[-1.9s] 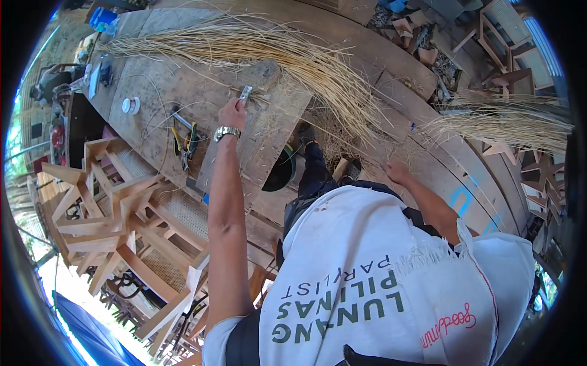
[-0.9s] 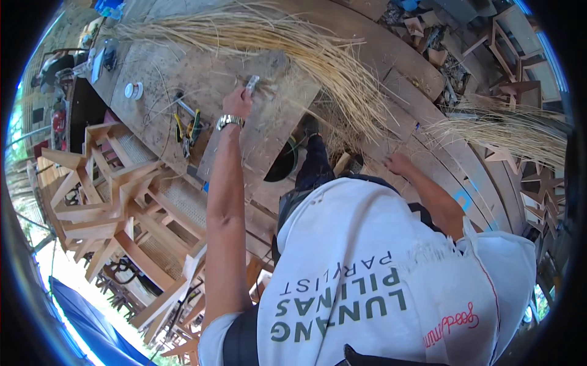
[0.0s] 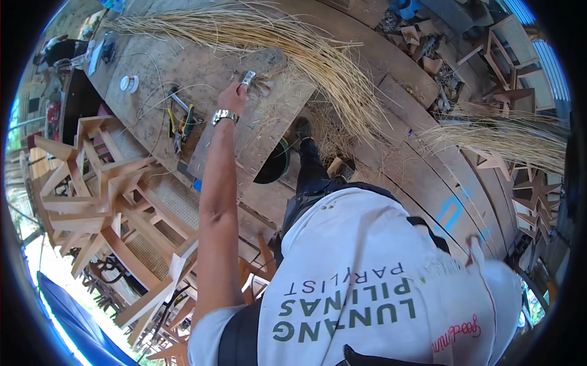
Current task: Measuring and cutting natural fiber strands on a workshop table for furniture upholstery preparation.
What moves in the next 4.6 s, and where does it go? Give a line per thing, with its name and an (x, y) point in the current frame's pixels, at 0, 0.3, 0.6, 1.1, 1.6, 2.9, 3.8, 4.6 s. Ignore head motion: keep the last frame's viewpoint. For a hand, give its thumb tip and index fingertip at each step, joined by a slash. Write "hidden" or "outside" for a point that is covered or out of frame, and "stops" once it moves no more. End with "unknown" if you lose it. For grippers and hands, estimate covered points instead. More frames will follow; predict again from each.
knife with white handle: (247, 81) (238, 102) (265, 48) (248, 40) (413, 130) (500, 16) (505, 143) (562, 168)
thin rattan strand: (316, 137) hidden hidden hidden (419, 145) (502, 172) (510, 153) (541, 172)
left hand: (245, 86)/(242, 90) (245, 86)/(244, 88) (279, 61)/(259, 55) (242, 38)/(242, 37) (413, 139)/(408, 133) (508, 31)/(502, 14) (504, 151)/(499, 146) (567, 175)/(562, 176)
right hand: (465, 238)/(467, 239) (428, 241)/(429, 241) (403, 225)/(405, 227) (418, 201)/(416, 204) (421, 159)/(417, 154) (504, 195)/(501, 200) (516, 159)/(510, 154) (524, 172)/(520, 168)

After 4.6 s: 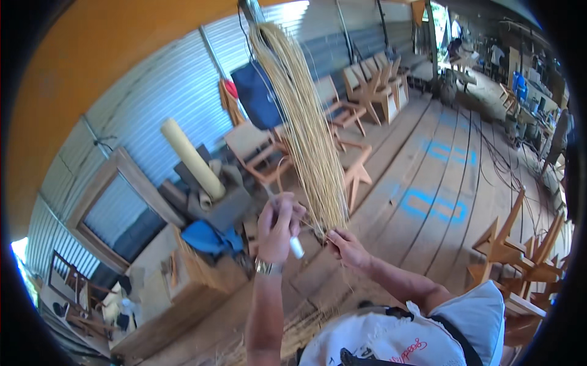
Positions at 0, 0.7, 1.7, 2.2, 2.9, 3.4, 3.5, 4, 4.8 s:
knife with white handle: (283, 220) (269, 332) outside outside outside outside stops
thin rattan strand: (314, 229) (265, 58) hidden hidden hidden hidden hidden hidden hidden
left hand: (288, 201)/(295, 203) (266, 315)/(271, 311) outside outside outside outside outside outside outside
right hand: (330, 230)/(327, 238) (286, 35)/(290, 36) (275, 271)/(275, 256) outside outside outside outside outside outside

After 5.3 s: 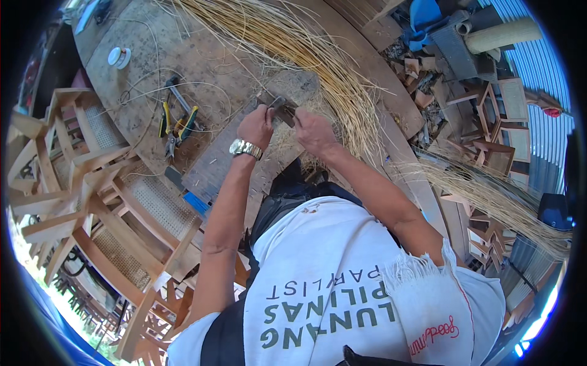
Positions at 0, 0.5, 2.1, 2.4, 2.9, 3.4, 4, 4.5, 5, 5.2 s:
knife with white handle: (274, 106) (279, 112) (288, 109) (279, 117) (287, 110) (284, 112) (295, 117) (288, 118) (396, 224) (413, 213)
thin rattan strand: (257, 82) (303, 132) (303, 120) (317, 149) (303, 121) (315, 152) (337, 155) (383, 189) (421, 220) (433, 205)
left hand: (271, 109)/(265, 113) (276, 112)/(269, 116) (289, 113)/(281, 118) (280, 118)/(272, 123) (287, 113)/(279, 118) (282, 115)/(275, 119) (295, 121)/(294, 109) (282, 123)/(284, 114) (401, 231)/(397, 218) (427, 206)/(426, 203)
right hand: (296, 119)/(300, 119) (357, 186)/(358, 186) (320, 139)/(319, 140) (391, 232)/(392, 227) (317, 135)/(317, 133) (398, 234)/(400, 230) (390, 195)/(390, 192) (410, 255)/(404, 259) (450, 220)/(449, 218) (438, 210)/(437, 202)

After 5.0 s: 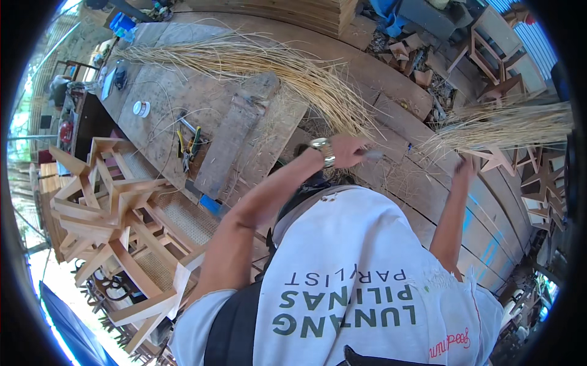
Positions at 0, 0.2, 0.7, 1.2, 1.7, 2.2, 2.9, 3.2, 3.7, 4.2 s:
knife with white handle: (365, 153) (369, 127) (242, 52) (338, 61) (376, 91) (409, 122) (331, 13) (345, 2) outside outside
thin rattan strand: (417, 156) (396, 114) (342, 120) (386, 130) (415, 172) (413, 136) (398, 91) (413, 77) (449, 73) (283, 39)
left hand: (372, 156)/(367, 149) (376, 110)/(383, 113) (252, 33)/(253, 28) (380, 68)/(386, 68) (371, 100)/(363, 98) (406, 130)/(398, 125) (336, 25)/(326, 23) (346, 10)/(338, 8) outside outside
right hand: (467, 155)/(466, 154) (410, 121)/(406, 115) (419, 210)/(421, 213) (407, 213)/(407, 216) (453, 246)/(453, 248) (424, 151)/(419, 141) (454, 183)/(453, 188) (470, 179)/(468, 187) (510, 189)/(508, 195) (410, 110)/(411, 118)

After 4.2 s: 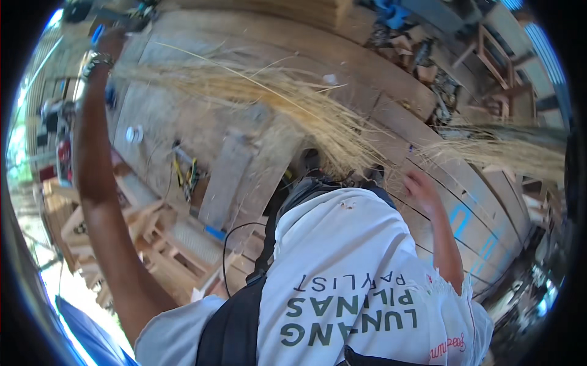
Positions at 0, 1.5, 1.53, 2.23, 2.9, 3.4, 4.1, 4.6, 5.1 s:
knife with white handle: (99, 37) (223, 148) (225, 150) (234, 151) (232, 151) (313, 125) outside (528, 59) hidden
thin rattan strand: (266, 89) (195, 134) (196, 137) (295, 163) (296, 164) (408, 184) (461, 138) hidden (556, 145)
left hand: (122, 43)/(114, 43) (221, 152)/(221, 155) (223, 154)/(222, 157) (235, 156)/(231, 158) (234, 153)/(231, 157) (332, 126)/(328, 117) outside unknown
right hand: (401, 176)/(402, 182) (240, 152)/(246, 151) (242, 154)/(248, 153) (379, 220)/(383, 212) (354, 193)/(355, 190) (417, 207)/(417, 206) (558, 251)/(558, 249) unknown

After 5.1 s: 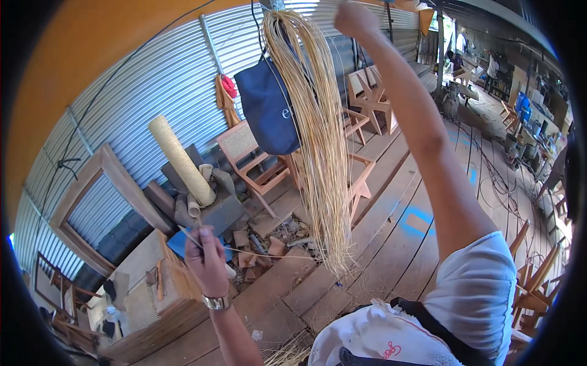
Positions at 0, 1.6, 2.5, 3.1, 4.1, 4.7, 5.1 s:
knife with white handle: (204, 249) outside hidden outside hidden hidden hidden
left hand: (202, 234)/(211, 234) outside unknown
right hand: (331, 19)/(338, 18) (298, 330)/(300, 325) outside outside outside outside outside

